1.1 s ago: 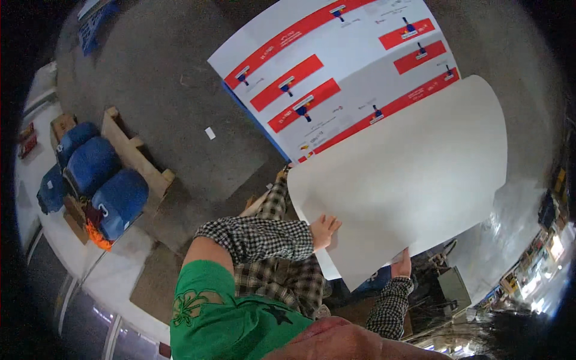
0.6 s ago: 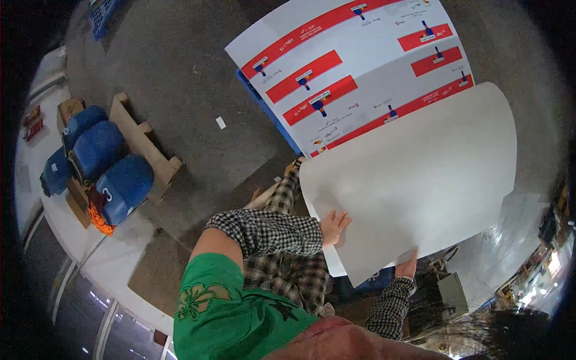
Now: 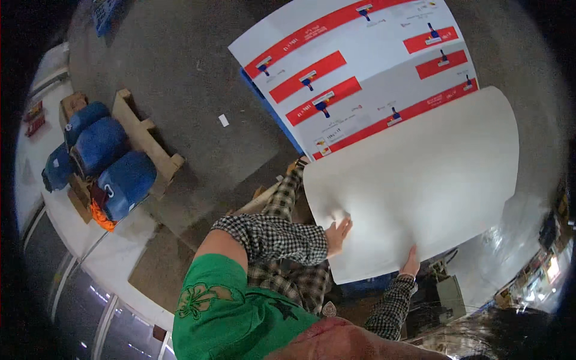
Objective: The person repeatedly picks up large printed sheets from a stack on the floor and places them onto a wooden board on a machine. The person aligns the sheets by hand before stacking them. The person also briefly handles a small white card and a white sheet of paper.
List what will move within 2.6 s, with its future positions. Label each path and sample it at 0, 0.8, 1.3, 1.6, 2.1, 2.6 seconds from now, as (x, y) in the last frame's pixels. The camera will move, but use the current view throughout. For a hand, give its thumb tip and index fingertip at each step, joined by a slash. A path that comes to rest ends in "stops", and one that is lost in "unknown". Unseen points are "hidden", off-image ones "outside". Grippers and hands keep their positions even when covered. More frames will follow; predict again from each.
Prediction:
bunch of large white-backed sheets: (412, 184) (413, 178) (473, 203) hidden hidden hidden
large red-and-white printed sheet: (356, 79) (364, 66) (435, 157) (419, 184) (413, 180) (413, 182)
left hand: (337, 240)/(346, 231) (274, 88)/(275, 91) (351, 217)/(361, 195) (331, 235)/(345, 224) (339, 229)/(345, 216) (332, 239)/(344, 226)
right hand: (413, 247)/(411, 247) (402, 244)/(403, 245) (409, 243)/(403, 238) (404, 243)/(400, 238) (411, 247)/(407, 244) (402, 243)/(403, 245)

